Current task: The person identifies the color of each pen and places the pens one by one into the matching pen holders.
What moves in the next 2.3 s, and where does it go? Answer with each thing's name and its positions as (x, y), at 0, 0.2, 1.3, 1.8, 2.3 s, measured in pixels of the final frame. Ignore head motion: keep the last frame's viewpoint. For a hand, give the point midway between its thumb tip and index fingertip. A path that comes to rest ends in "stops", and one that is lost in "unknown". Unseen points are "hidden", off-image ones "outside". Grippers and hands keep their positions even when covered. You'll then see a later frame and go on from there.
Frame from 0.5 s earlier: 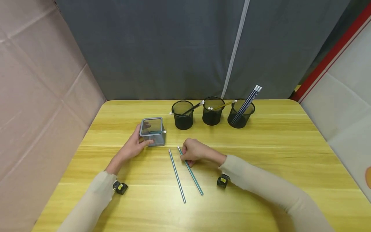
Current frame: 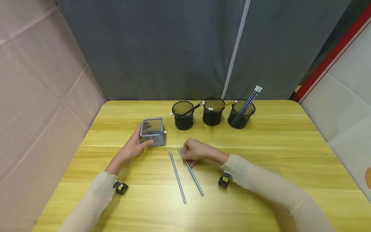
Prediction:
teal pencil with white eraser: (191, 171) (191, 170) (189, 156) (189, 152) (188, 143)
right hand: (183, 159) (184, 158) (186, 141) (186, 137) (187, 129)

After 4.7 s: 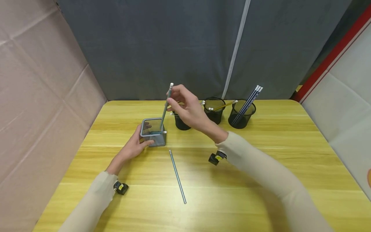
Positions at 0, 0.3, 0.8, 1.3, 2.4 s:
teal pencil with white eraser: (166, 108) (158, 111) (155, 121) hidden (159, 128)
right hand: (166, 98) (156, 102) (151, 115) (151, 116) (185, 123)

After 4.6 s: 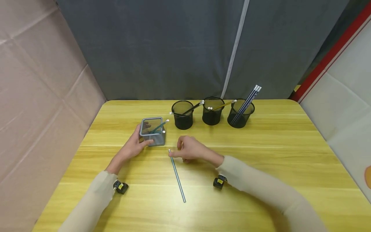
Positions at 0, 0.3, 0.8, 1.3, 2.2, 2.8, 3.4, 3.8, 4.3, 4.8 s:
teal pencil with white eraser: (177, 176) (177, 176) (177, 176) (177, 176) (179, 176) (180, 175) (180, 174) (181, 172) (182, 163) (182, 158)
right hand: (173, 154) (171, 161) (170, 163) (168, 164) (172, 161) (174, 161) (174, 160) (173, 156) (177, 146) (179, 140)

